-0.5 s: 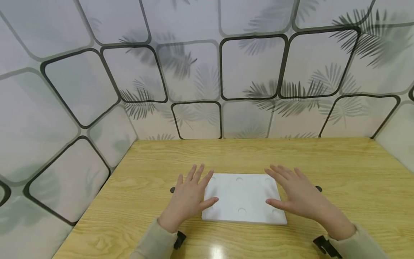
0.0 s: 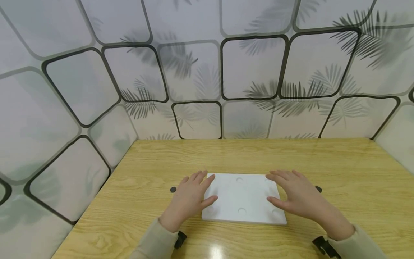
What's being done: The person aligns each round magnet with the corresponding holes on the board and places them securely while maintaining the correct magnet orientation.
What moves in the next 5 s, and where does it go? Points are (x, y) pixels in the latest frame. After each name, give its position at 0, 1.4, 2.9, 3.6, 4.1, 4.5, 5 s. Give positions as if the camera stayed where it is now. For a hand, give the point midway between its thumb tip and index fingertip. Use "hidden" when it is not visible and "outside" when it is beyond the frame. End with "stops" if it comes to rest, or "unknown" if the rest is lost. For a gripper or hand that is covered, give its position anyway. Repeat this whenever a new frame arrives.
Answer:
left hand: (216, 187) (217, 205) (215, 213) (214, 211) stops
right hand: (266, 187) (273, 183) (279, 182) (287, 178) (289, 177) (291, 177) (293, 177)

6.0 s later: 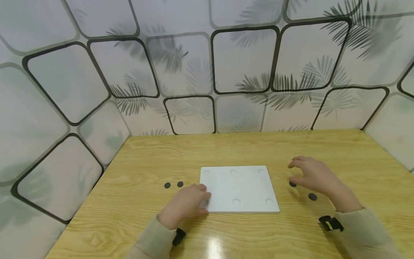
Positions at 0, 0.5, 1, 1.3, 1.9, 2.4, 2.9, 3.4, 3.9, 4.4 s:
right hand: (288, 173) (288, 176) (289, 177) (290, 178) (289, 179) (291, 180) (290, 182) stops

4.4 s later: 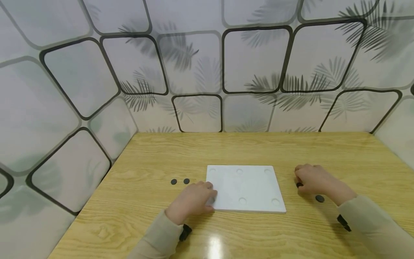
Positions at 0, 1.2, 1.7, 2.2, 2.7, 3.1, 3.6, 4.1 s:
round black magnet: (299, 185) (295, 189) (289, 190) (282, 192) (277, 195) (276, 198) stops
right hand: (300, 186) (297, 190) (291, 190) (284, 195) (280, 198) (278, 200) stops

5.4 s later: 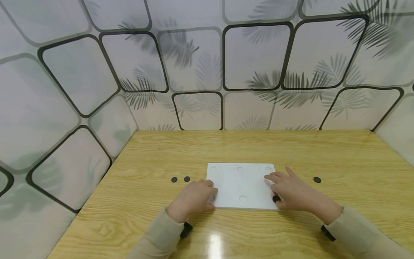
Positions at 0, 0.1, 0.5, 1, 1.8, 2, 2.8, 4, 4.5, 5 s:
right hand: (279, 200) (278, 200) (278, 202) (278, 202) (279, 203) (280, 201) (284, 199) (300, 196) (307, 196) (312, 197)

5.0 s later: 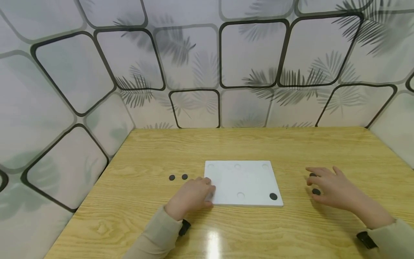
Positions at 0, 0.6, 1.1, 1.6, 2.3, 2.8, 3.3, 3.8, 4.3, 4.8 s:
round black magnet: (316, 191) (316, 191) (316, 191) (316, 191) (316, 192) (317, 192) (316, 192) (315, 191) (309, 188) (303, 186)
right hand: (308, 193) (311, 193) (311, 194) (311, 196) (312, 197) (314, 196) (317, 196) (315, 194) (311, 191) (306, 188)

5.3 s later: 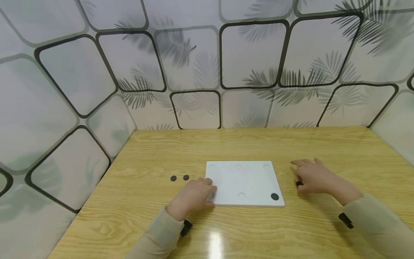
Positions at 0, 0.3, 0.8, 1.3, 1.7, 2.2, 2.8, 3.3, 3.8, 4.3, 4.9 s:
round black magnet: (299, 183) (296, 183) (292, 182) (289, 180) (286, 177) (282, 175) (278, 172) (275, 171) (272, 169) (269, 168) (268, 166)
right hand: (302, 186) (298, 185) (295, 184) (291, 183) (288, 180) (285, 177) (280, 173) (277, 172) (273, 170) (271, 169) (269, 166)

